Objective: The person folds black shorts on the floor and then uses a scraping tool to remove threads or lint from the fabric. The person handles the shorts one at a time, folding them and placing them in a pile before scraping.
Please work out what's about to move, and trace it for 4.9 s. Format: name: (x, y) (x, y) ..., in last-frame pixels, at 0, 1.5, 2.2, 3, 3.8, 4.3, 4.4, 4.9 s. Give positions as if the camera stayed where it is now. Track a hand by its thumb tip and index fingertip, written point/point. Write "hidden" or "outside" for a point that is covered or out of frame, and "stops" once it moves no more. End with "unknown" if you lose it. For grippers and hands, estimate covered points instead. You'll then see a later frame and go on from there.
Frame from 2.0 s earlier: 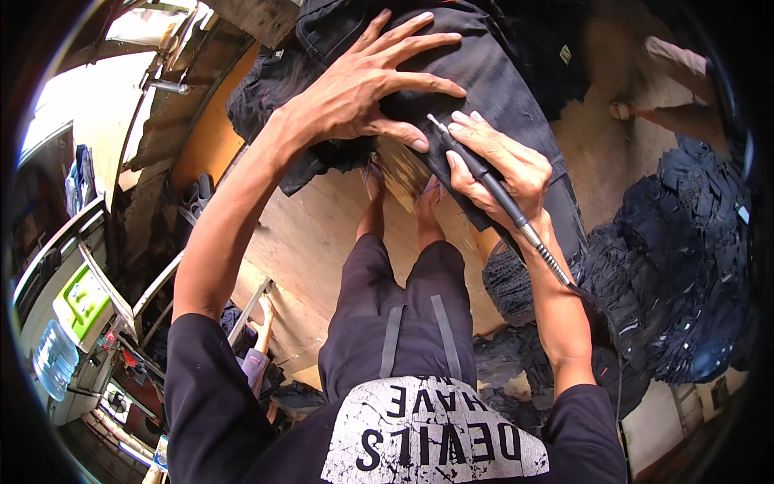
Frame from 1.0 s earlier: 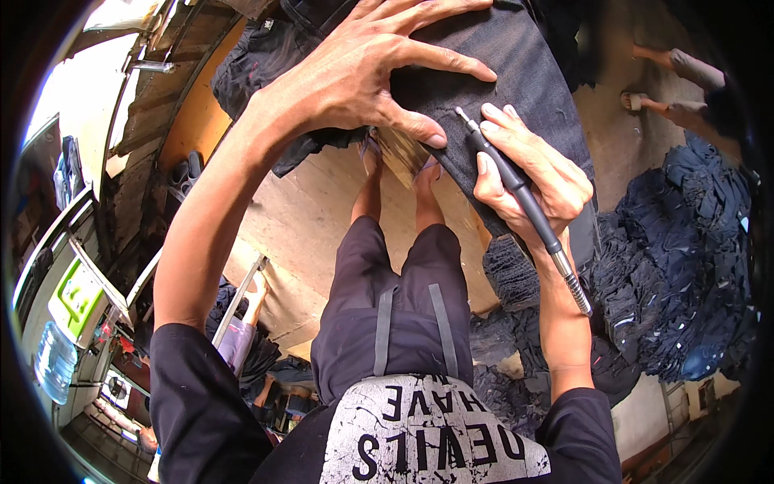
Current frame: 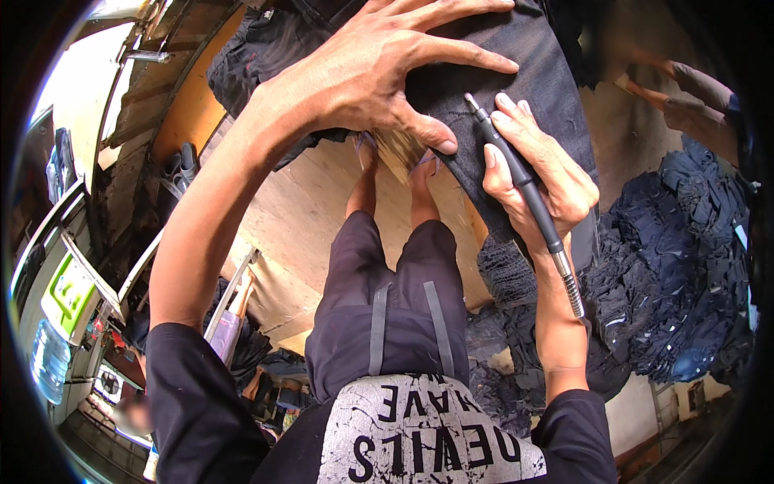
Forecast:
black pen-shaped rotary tool with cable: (528, 194) (587, 201) (595, 230) (565, 338) (500, 359) (482, 342) (490, 330) (526, 319)
black denim shorts: (484, 79) (484, 79) (476, 87) (543, 277) (303, 90) stops
left hand: (447, 143)/(513, 69) (456, 128)/(505, 41) outside (528, 288)/(519, 277) (197, 71)/(178, 51) (334, 217)/(344, 192) (337, 211)/(351, 187) (534, 315)/(552, 302)
right hand: (492, 142)/(499, 113) (584, 157)/(577, 125) (596, 185)/(607, 183) (585, 308)/(587, 310) (516, 321)/(522, 322) (491, 313)/(498, 321) (504, 303)/(512, 314) (541, 294)/(546, 302)

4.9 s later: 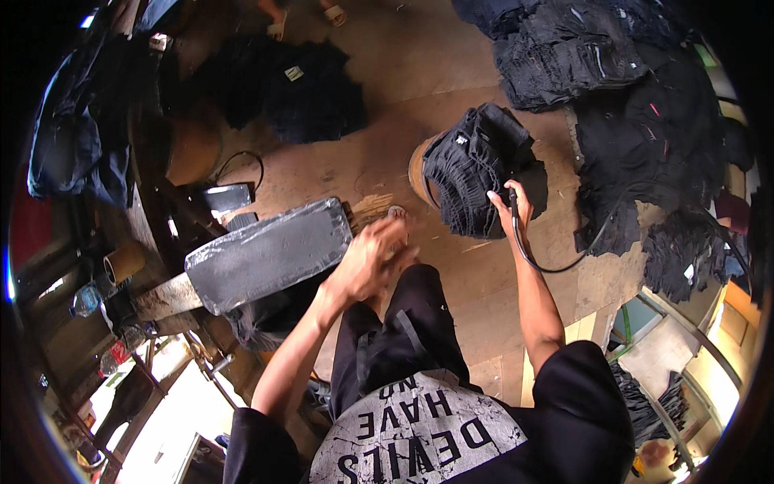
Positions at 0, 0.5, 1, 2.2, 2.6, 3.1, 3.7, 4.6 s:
black pen-shaped rotary tool with cable: (515, 215) (472, 250) (319, 298) (295, 218) (258, 213) (262, 248) (256, 252) (255, 245)
black denim shorts: (481, 167) (477, 176) (357, 205) (287, 232) (260, 244) (267, 256) stops
left hand: (409, 254)/(413, 225) (428, 186)/(438, 149) (263, 212)/(292, 194) (222, 285)/(214, 261) (212, 283)/(167, 281) (245, 275)/(217, 254) (246, 278)/(219, 237) (244, 279)/(218, 235)
right hand: (489, 190)/(507, 182) (440, 222)/(457, 210) (308, 288)/(297, 273) (266, 224)/(255, 190) (231, 224)/(229, 197) (245, 253)/(229, 246) (246, 257)/(233, 253) (250, 241)/(233, 237)

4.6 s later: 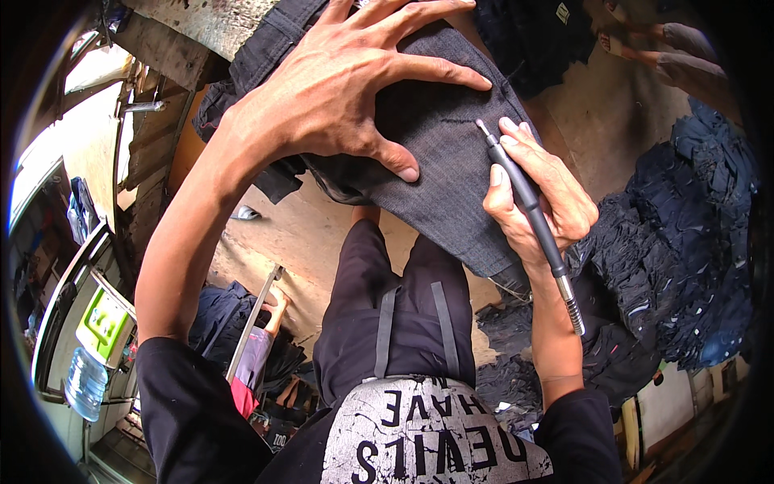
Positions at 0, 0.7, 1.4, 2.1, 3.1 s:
black pen-shaped rotary tool with cable: (530, 212) (519, 199) (528, 216) (530, 224) (579, 273)
black denim shorts: (423, 139) (423, 139) (423, 139) (423, 139) (451, 158)
left hand: (414, 166)/(489, 81) (409, 160)/(491, 76) (409, 161)/(486, 76) (413, 178)/(489, 74) (323, 132)/(303, 121)
right hand: (507, 166)/(510, 134) (480, 150)/(491, 119) (494, 170)/(497, 135) (497, 179)/(498, 148) (584, 238)/(590, 240)

